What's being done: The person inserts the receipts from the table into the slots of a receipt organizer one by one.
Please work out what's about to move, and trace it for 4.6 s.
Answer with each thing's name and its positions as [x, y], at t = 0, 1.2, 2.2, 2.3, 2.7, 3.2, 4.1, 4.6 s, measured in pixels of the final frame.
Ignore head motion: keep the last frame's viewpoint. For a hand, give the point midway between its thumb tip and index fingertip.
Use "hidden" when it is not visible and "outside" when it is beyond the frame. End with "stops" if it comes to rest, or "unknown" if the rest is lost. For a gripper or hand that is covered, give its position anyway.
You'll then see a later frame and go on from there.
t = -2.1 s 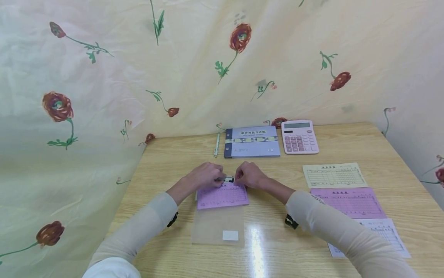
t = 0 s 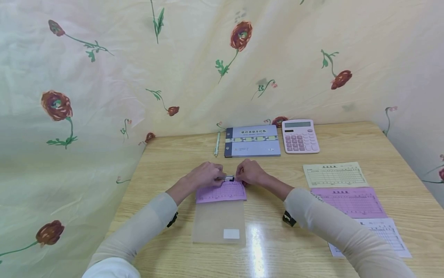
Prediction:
right hand: [243, 179] [243, 180] [243, 181] [243, 181] [243, 181] [243, 181] [254, 176] [276, 165]

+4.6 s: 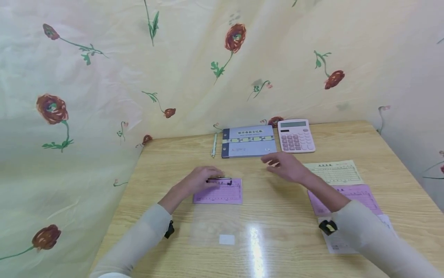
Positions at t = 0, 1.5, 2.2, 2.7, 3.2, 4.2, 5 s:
pale yellow receipt: [332, 173] [330, 172] [331, 170] [313, 164] [270, 181] [217, 202] [217, 198]
right hand: [272, 165] [353, 164] [356, 157] [336, 149] [291, 159] [240, 186] [241, 185]

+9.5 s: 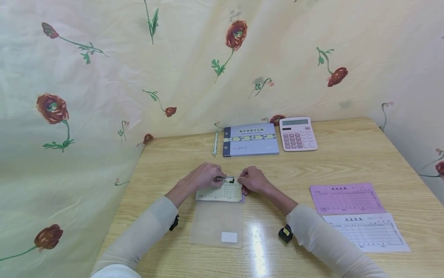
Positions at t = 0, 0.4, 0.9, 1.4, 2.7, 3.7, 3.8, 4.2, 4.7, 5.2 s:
pink receipt: [347, 198] [347, 198] [347, 198] [347, 198] [347, 198] [347, 197] [347, 197] [348, 191] [349, 187] [324, 180]
right hand: [246, 180] [246, 180] [245, 180] [246, 181] [342, 170] [368, 185] [369, 185] [371, 182] [373, 174] [347, 163]

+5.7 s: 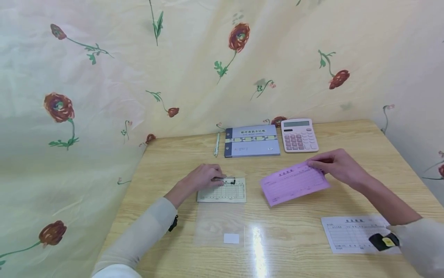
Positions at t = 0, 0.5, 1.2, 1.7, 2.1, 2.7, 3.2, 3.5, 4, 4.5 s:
pink receipt: [295, 184] [265, 193] [246, 207] [239, 213] [225, 203] [224, 198] [224, 198] [224, 199] [223, 196] [221, 193]
right hand: [314, 164] [282, 173] [264, 190] [255, 190] [247, 186] stops

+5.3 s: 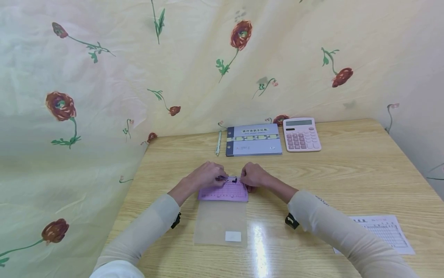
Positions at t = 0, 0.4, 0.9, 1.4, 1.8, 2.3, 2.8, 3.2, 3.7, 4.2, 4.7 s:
white receipt: [377, 231] [377, 231] [377, 231] [377, 231] [377, 231] [377, 231] [377, 231] [377, 231] [372, 237] [367, 230] [345, 210]
right hand: [248, 182] [248, 181] [250, 181] [268, 177] [299, 174] [341, 185] [380, 207] [391, 214] [394, 216] [391, 211] [373, 191]

